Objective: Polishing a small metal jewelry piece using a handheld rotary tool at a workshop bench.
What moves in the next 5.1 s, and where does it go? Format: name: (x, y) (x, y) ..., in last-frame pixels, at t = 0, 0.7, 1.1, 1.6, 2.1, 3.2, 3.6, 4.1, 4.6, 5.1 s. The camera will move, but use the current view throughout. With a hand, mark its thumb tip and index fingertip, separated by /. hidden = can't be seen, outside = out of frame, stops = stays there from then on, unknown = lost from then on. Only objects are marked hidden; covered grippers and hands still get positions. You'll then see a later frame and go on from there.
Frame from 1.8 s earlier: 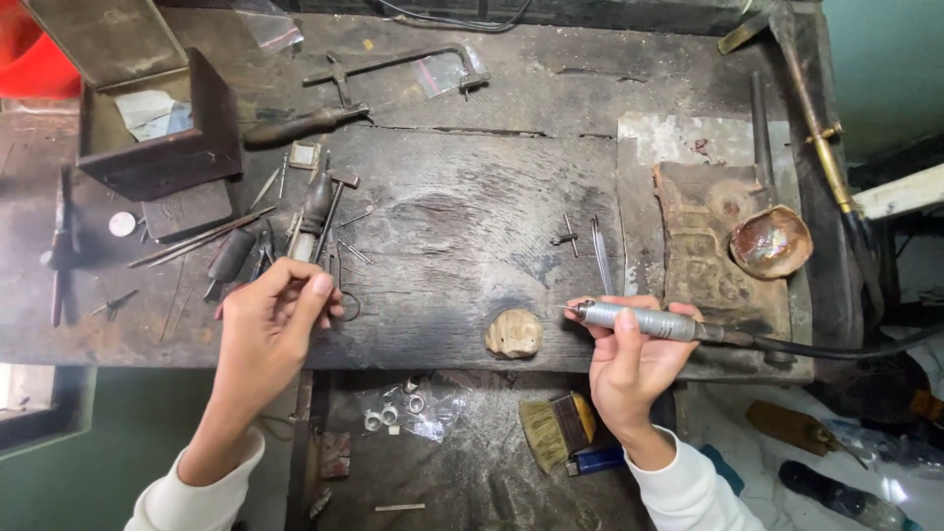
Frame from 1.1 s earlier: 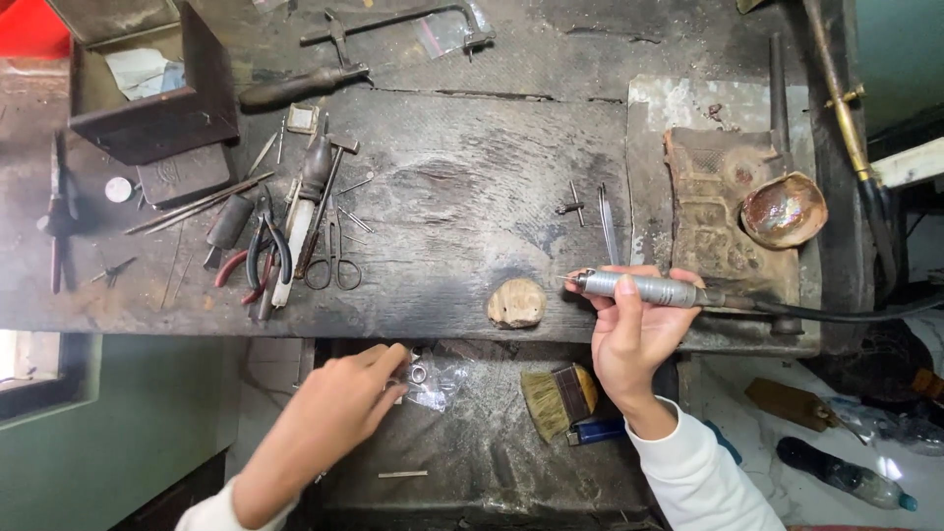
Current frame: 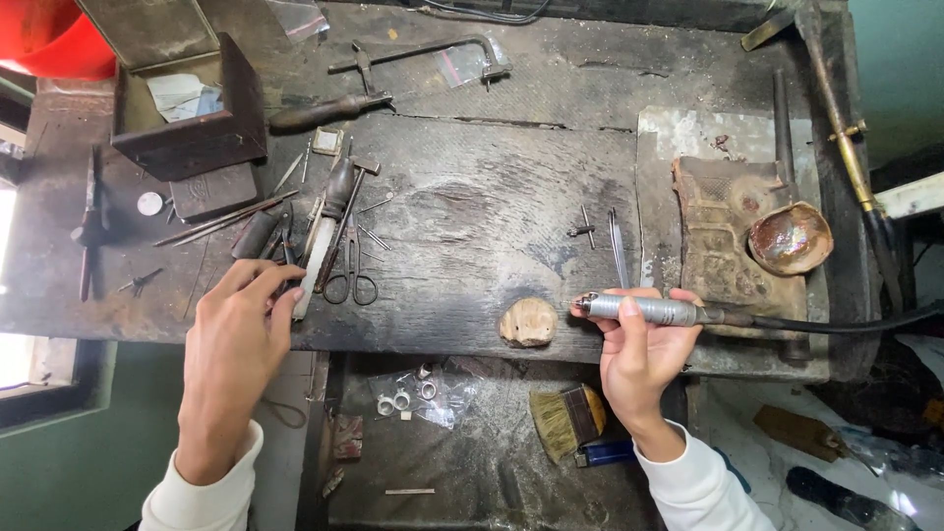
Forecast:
silver rotary tool handpiece: (646, 310) (652, 305) (663, 339) (647, 350) (644, 347) (643, 328) (645, 326) (643, 324) (656, 315) (650, 316)
flat pale file: (314, 264) (329, 259) (484, 338) (550, 320) (552, 322) (296, 224) (299, 212) (312, 188) stops
left hand: (299, 294)/(303, 280) (308, 305)/(296, 274) (462, 387)/(487, 357) (531, 368)/(541, 339) (536, 373)/(549, 342) (293, 260)/(287, 241) (304, 243)/(283, 224) (299, 219)/(284, 203) (429, 408)/(423, 377) (420, 401)/(429, 381)
right hand: (631, 300)/(674, 290) (633, 302)/(670, 290) (639, 339)/(691, 315) (626, 351)/(669, 327) (625, 348)/(668, 323) (625, 330)/(664, 306) (629, 325)/(665, 307) (626, 324)/(664, 305) (640, 315)/(676, 301) (636, 316)/(672, 302)

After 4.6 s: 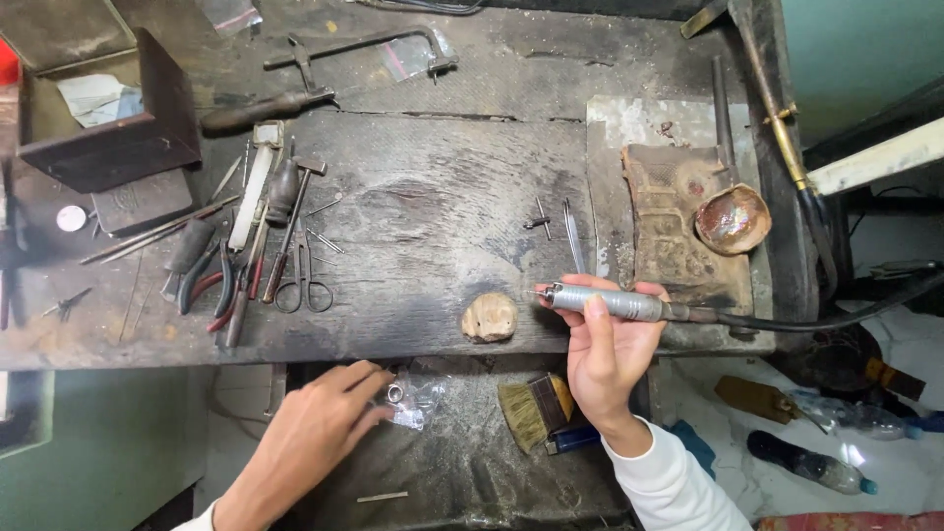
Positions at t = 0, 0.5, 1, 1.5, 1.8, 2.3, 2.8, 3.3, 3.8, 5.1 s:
silver rotary tool handpiece: (611, 302) (605, 304) (603, 305) (595, 301) (581, 298) (595, 289) (592, 282) (593, 283) (600, 302) (595, 311)
small silver ring: (394, 394) (392, 389) (390, 385) (398, 346) (403, 318) (414, 260) (461, 271) (509, 281) (512, 289) (510, 294)
left hand: (393, 413)/(385, 382) (386, 405)/(393, 384) (342, 413)/(400, 376) (320, 480)/(370, 411) (370, 140)/(371, 129) (426, 272)/(422, 258) (413, 220)/(423, 213) (504, 287)/(512, 272) (503, 295)/(513, 285) (502, 303)/(504, 292)
right hand: (595, 303)/(629, 287) (591, 305)/(625, 289) (586, 305)/(619, 286) (576, 298)/(608, 279) (565, 297)/(600, 282) (579, 283)/(621, 269) (577, 278)/(616, 261) (577, 277)/(617, 261) (580, 293)/(629, 287) (559, 302)/(616, 299)

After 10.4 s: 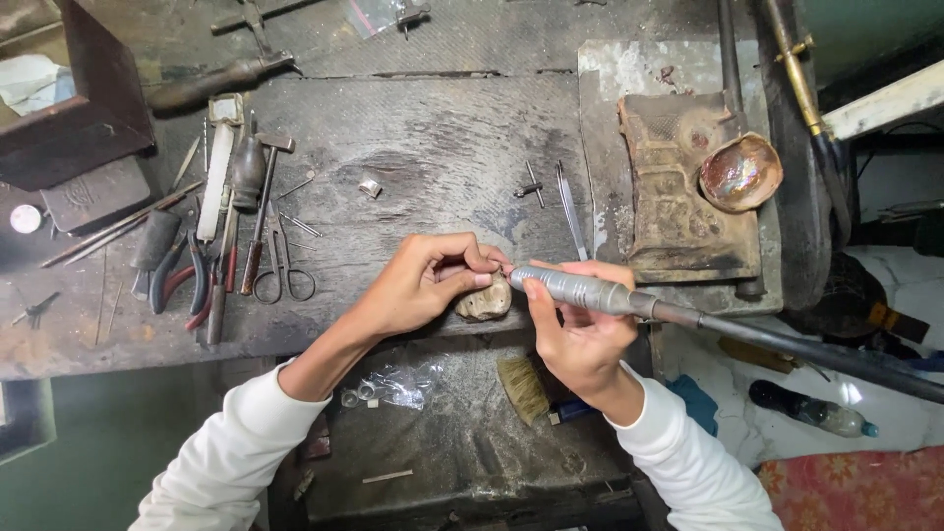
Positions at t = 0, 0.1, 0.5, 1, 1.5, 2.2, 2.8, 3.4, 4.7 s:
silver rotary tool handpiece: (580, 291) (580, 289) (580, 281) (583, 278) (582, 279) (583, 278) (583, 278) (582, 285) (538, 352)
right hand: (528, 281)/(570, 267) (531, 281)/(567, 268) (535, 280)/(561, 267) (537, 278)/(557, 265) (535, 278)/(550, 266) (527, 278)/(542, 266) (526, 280)/(542, 265) (527, 281)/(536, 267) (508, 391)/(524, 361)

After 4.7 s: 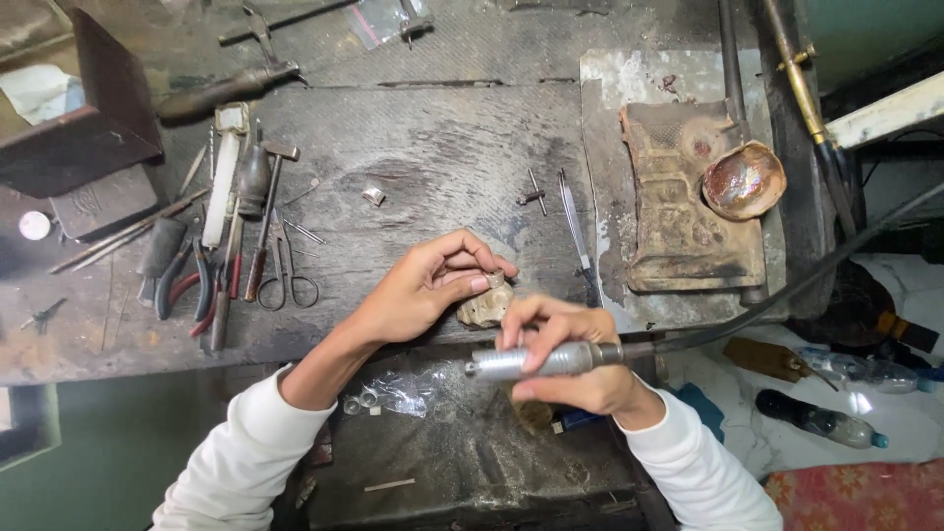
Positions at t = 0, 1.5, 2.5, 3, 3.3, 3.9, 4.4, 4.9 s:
silver rotary tool handpiece: (540, 360) (560, 379) (595, 255) (592, 255) (587, 259) stops
left hand: (488, 281)/(498, 267) (491, 287)/(499, 257) (493, 287)/(493, 273) (493, 287)/(492, 277) (492, 286)/(490, 280) stops
right hand: (509, 400)/(525, 370) (570, 387)/(563, 363) (633, 202)/(596, 247) (626, 203)/(592, 249) (616, 206)/(592, 243) (573, 221)/(571, 261) (562, 225)/(569, 258) (560, 222)/(568, 259)

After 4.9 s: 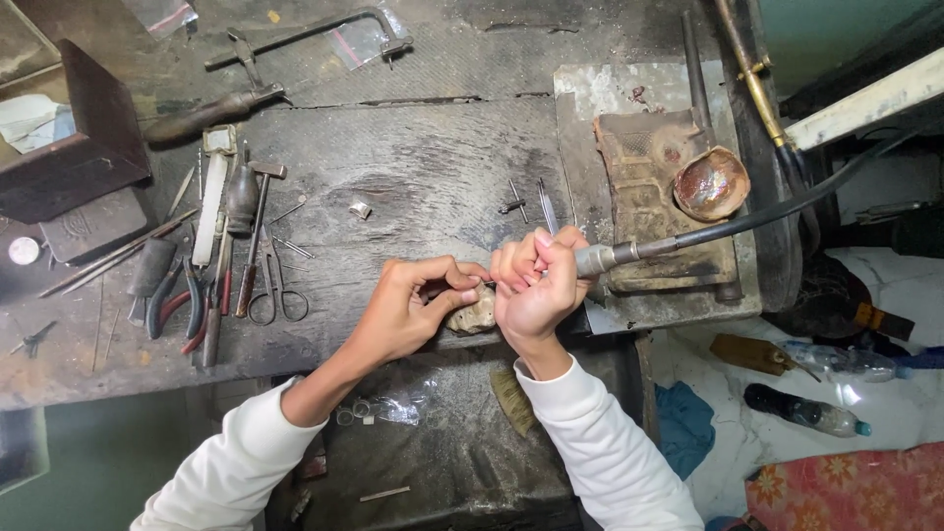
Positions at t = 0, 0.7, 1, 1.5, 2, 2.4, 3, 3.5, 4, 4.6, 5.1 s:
silver rotary tool handpiece: (561, 267) (557, 265) (591, 269) (634, 340) (622, 341) (608, 336) (597, 332) (578, 319) (558, 320) (591, 306) (589, 305)
flat pale file: (209, 209) (209, 209) (209, 209) (209, 209) (209, 209) (209, 209) (208, 201) (403, 297) (461, 335) (244, 220) (269, 304)
small silver ring: (484, 286) (486, 286) (484, 287) (471, 284) (417, 279) (418, 287) stops
small silver ring: (360, 209) (360, 209) (360, 209) (360, 209) (360, 209) (360, 209) (360, 209) (360, 209) (360, 209) (360, 209) (375, 229)
left hand: (477, 294)/(472, 294) (479, 292)/(474, 289) (481, 292)/(476, 289) (466, 289)/(456, 257) (414, 292)/(429, 259) (404, 313)/(410, 291) (208, 225)/(190, 204) (392, 323)/(407, 306) (449, 354)/(468, 340) (240, 245)/(227, 209) (374, 232)/(384, 228)
right hand: (538, 231)/(547, 265) (537, 233)/(546, 267) (586, 235)/(587, 265) (635, 308)/(632, 341) (617, 316)/(617, 344) (603, 308)/(604, 339) (588, 302)/(589, 334) (587, 287)/(576, 319) (563, 285)/(558, 323) (603, 267)/(594, 301) (599, 266)/(591, 299)

